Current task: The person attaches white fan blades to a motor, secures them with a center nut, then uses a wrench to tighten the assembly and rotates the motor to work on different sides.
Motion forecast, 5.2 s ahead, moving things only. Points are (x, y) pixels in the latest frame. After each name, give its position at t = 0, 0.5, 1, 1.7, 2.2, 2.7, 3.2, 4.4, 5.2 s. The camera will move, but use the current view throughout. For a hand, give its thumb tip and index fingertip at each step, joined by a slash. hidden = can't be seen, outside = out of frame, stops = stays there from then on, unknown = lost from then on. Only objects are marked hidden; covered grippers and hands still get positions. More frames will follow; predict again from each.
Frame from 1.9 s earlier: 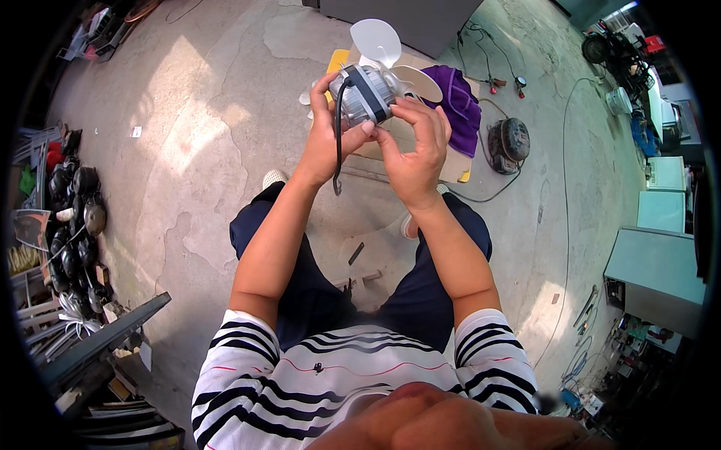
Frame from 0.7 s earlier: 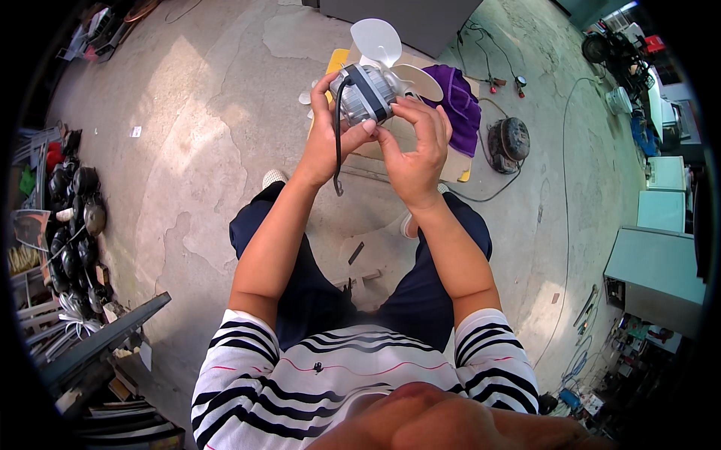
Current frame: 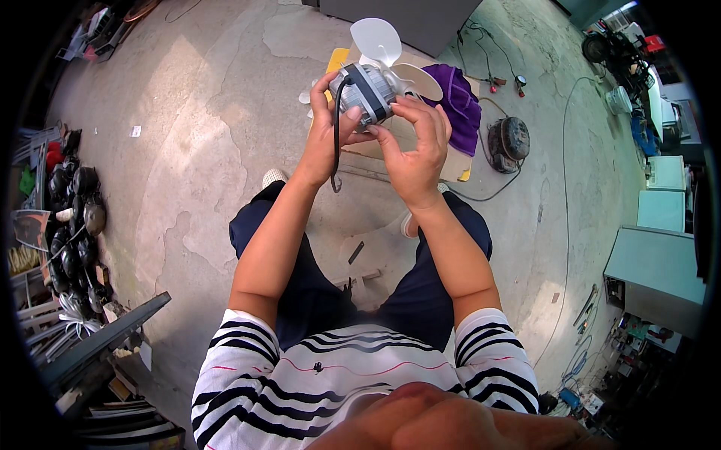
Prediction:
left hand: (363, 109)/(335, 73) (366, 112)/(333, 71) (375, 117)/(336, 73) (365, 113)/(333, 72) (374, 116)/(337, 73) (360, 107)/(336, 74) (363, 106)/(336, 75) (353, 95)/(368, 85) (349, 110)/(362, 90)

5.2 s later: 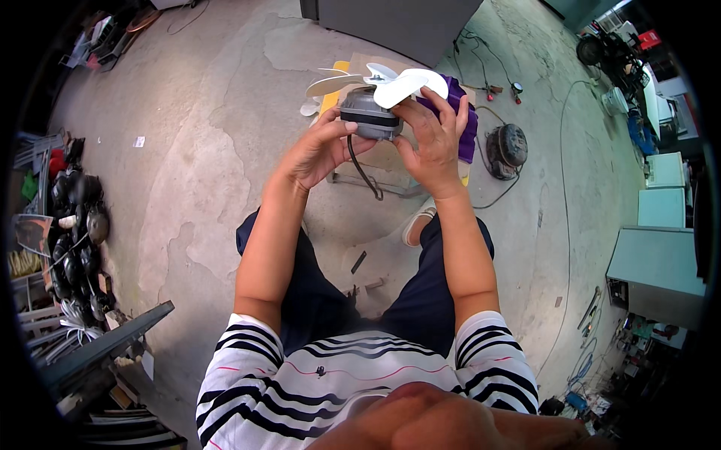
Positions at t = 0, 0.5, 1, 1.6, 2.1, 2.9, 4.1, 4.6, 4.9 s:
metal fan motor with white blades: (372, 106) (353, 98) (348, 91) (351, 91) (355, 89) stops
left hand: (350, 120)/(362, 100) (347, 105)/(357, 101) (345, 101)/(348, 95) (352, 97)/(355, 93) (357, 97)/(359, 93) (361, 98)/(360, 94) stops
right hand: (394, 135)/(397, 107) (387, 125)/(378, 109) (375, 124)/(376, 113) (383, 118)/(383, 106) (387, 115)/(387, 105) (388, 115)/(390, 109) (390, 114)/(393, 108) (391, 115)/(394, 108) (397, 113)/(400, 106)

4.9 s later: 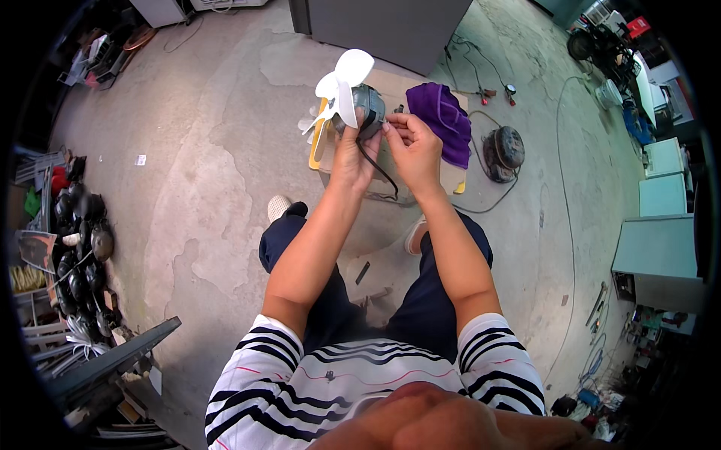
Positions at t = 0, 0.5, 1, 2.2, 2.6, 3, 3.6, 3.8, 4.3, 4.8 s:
metal fan motor with white blades: (354, 103) (349, 104) (362, 117) (370, 126) (377, 129) (378, 129) (363, 120) (370, 123) (375, 133) (395, 104)
left hand: (357, 111)/(354, 105) (347, 115)/(347, 106) (353, 126)/(359, 121) (368, 137)/(361, 125) (378, 142)/(369, 128) (371, 135)/(366, 130) (337, 121)/(358, 120) (330, 122)/(366, 132) (337, 124)/(359, 130) (379, 151)/(354, 122)
right hand: (391, 125)/(393, 117) (425, 140)/(424, 135) (381, 152)/(381, 129) (380, 145)/(387, 135) (386, 137)/(395, 130) (438, 111)/(444, 106) (403, 148)/(411, 112) (386, 161)/(394, 107) (367, 166)/(391, 111) (370, 134)/(414, 101)

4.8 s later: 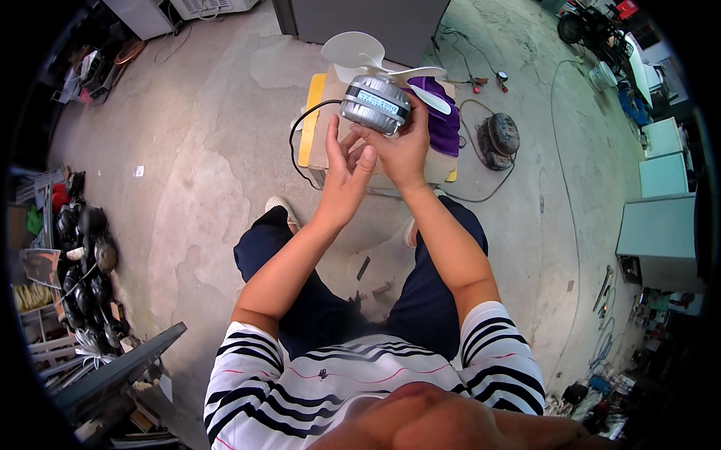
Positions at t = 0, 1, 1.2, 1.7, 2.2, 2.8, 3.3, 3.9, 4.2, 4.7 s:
metal fan motor with white blades: (377, 97) (331, 110) (310, 103) (335, 112) (328, 115) (338, 119) (331, 114) (322, 112) stops
ratchet wrench with black and teal handle: (401, 130) (401, 130) (399, 123) (393, 106) (410, 127) (390, 132) (385, 139) (372, 143) (366, 141) (368, 137)
left hand: (363, 143)/(338, 118) (295, 107)/(337, 96) (278, 102)/(315, 90) (301, 103)/(335, 98) (304, 108)/(316, 104) (328, 116)/(315, 103) (334, 122)/(305, 100) (320, 115)/(294, 100) stops
right hand: (354, 128)/(397, 93) (372, 144)/(366, 132) (393, 125)/(394, 115) (400, 116)/(403, 109) (413, 129)/(402, 114) (394, 141)/(386, 120) (391, 150)/(380, 133) (376, 153)/(368, 132) (375, 152)/(367, 130) (376, 149)/(370, 126)

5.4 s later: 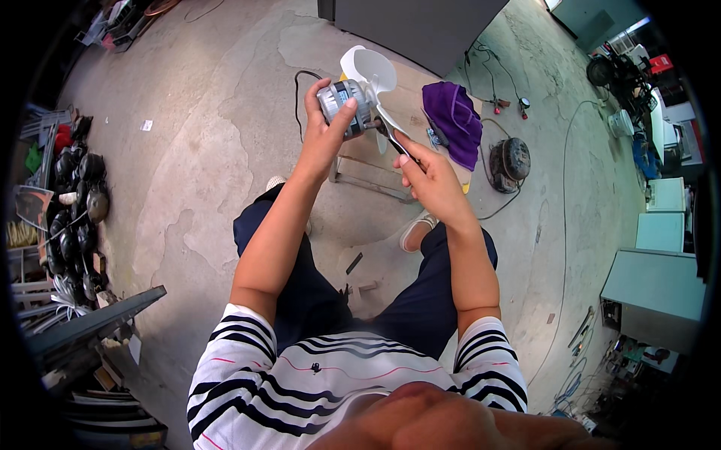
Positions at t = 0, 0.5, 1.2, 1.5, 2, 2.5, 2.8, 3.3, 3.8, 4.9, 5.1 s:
metal fan motor with white blades: (353, 102) (351, 100) (346, 104) (344, 103) (351, 110) (361, 103) (370, 102) stops
ratchet wrench with black and teal handle: (398, 145) (398, 139) (395, 137) (392, 135) (392, 136) (408, 138) (418, 140) stops
left hand: (351, 100)/(328, 81) (353, 97)/(327, 81) (334, 87)/(323, 88) (331, 86)/(323, 88) (330, 86)/(342, 94) (357, 107)/(339, 86) (373, 135)/(345, 81) (372, 125)/(344, 78) (369, 121)/(346, 84) (373, 127)/(343, 77) (368, 119)/(344, 83)
right hand: (400, 159)/(394, 133) (402, 156)/(396, 134) (400, 154)/(394, 130) (398, 156)/(391, 131) (395, 157)/(390, 131) (411, 149)/(405, 128) (426, 148)/(416, 132) (425, 152)/(419, 131) (422, 155)/(418, 132) (430, 154)/(419, 137) (426, 154)/(420, 132)

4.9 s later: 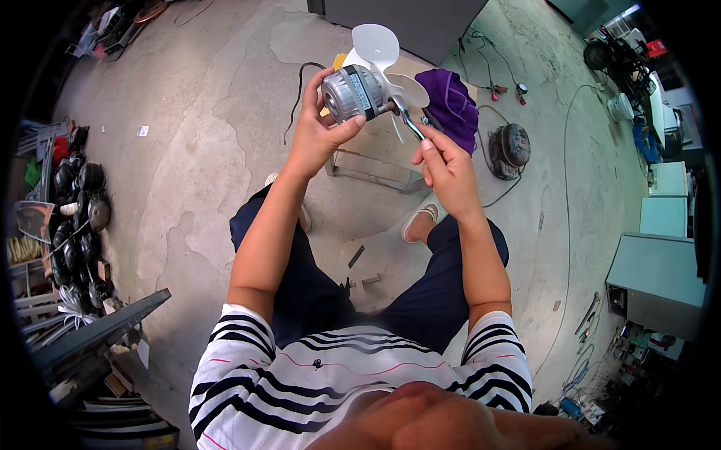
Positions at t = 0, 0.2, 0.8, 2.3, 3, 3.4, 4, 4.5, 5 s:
metal fan motor with white blades: (362, 88) (362, 89) (362, 94) (361, 86) (362, 90) (365, 94) (359, 90) (359, 91) (375, 105)
ratchet wrench with black and teal handle: (415, 129) (413, 128) (415, 134) (413, 131) (415, 131) (415, 135) (405, 122) (411, 131) (424, 145)
left hand: (363, 119)/(330, 70) (356, 111)/(332, 76) (363, 128)/(333, 74) (358, 123)/(327, 70) (360, 123)/(330, 73) (363, 128)/(334, 72) (350, 110)/(326, 79) (360, 125)/(327, 74) (367, 150)/(361, 90)
right hand: (422, 143)/(411, 127) (418, 143)/(412, 121) (427, 143)/(412, 125) (419, 149)/(410, 122) (426, 141)/(411, 121) (425, 150)/(411, 129) (410, 145)/(407, 114) (417, 148)/(410, 123) (432, 158)/(416, 140)

